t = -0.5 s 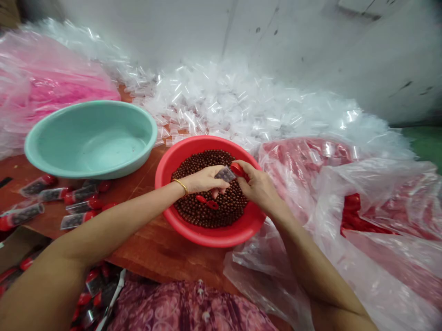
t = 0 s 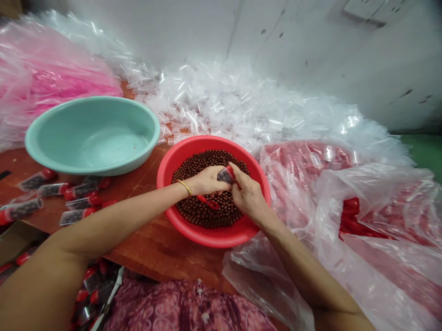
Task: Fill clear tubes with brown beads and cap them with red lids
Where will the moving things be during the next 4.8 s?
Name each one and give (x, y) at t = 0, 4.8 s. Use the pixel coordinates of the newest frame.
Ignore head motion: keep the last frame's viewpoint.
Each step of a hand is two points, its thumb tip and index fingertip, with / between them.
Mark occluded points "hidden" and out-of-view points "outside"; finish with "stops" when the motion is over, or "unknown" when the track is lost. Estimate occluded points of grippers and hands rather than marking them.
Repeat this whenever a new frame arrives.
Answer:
left hand: (227, 188)/(225, 182) (220, 232)/(201, 232)

